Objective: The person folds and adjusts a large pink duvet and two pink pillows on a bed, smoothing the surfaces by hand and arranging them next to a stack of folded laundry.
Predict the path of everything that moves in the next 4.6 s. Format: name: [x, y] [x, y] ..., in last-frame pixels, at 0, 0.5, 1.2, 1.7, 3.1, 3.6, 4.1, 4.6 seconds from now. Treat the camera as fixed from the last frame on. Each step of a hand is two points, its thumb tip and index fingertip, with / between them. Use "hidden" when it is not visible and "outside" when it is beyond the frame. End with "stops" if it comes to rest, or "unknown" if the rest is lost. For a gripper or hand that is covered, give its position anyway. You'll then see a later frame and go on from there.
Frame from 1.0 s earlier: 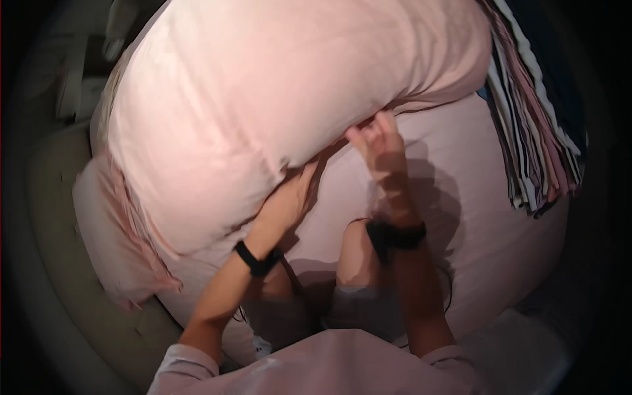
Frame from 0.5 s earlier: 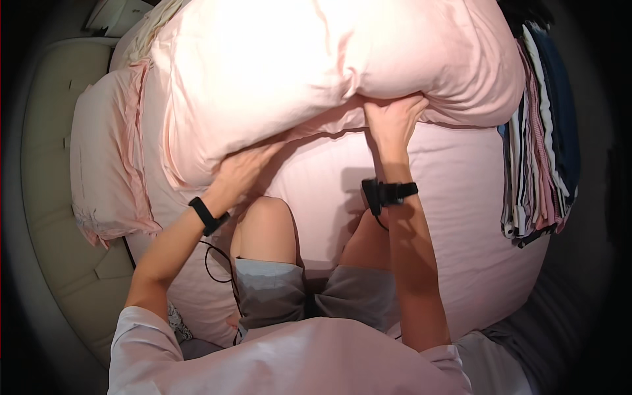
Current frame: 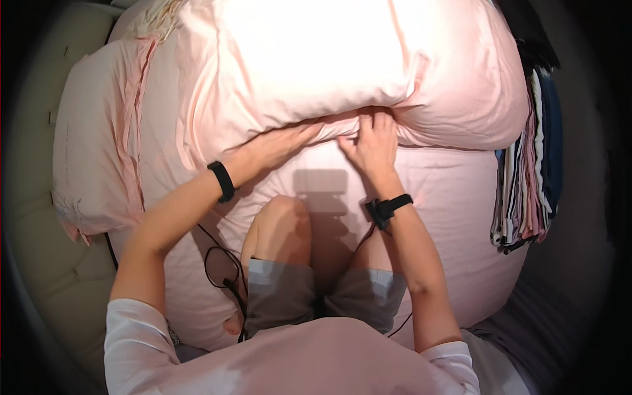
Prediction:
large pink duvet: [346, 59] [334, 63] [324, 64] [323, 62] [380, 59] [390, 58] stops
left hand: [294, 142]/[319, 126] [285, 149]/[297, 128] [242, 146]/[256, 127] [246, 170]/[262, 146] [366, 116]/[381, 83] [329, 127]/[341, 82] [411, 143]/[430, 95] [434, 115]/[445, 94]
right hand: [344, 136]/[361, 116] [341, 138]/[337, 128] [315, 138]/[307, 124] [364, 149]/[357, 123] [414, 124]/[407, 81] [446, 127]/[455, 92] [483, 141]/[487, 100] [489, 133]/[500, 104]

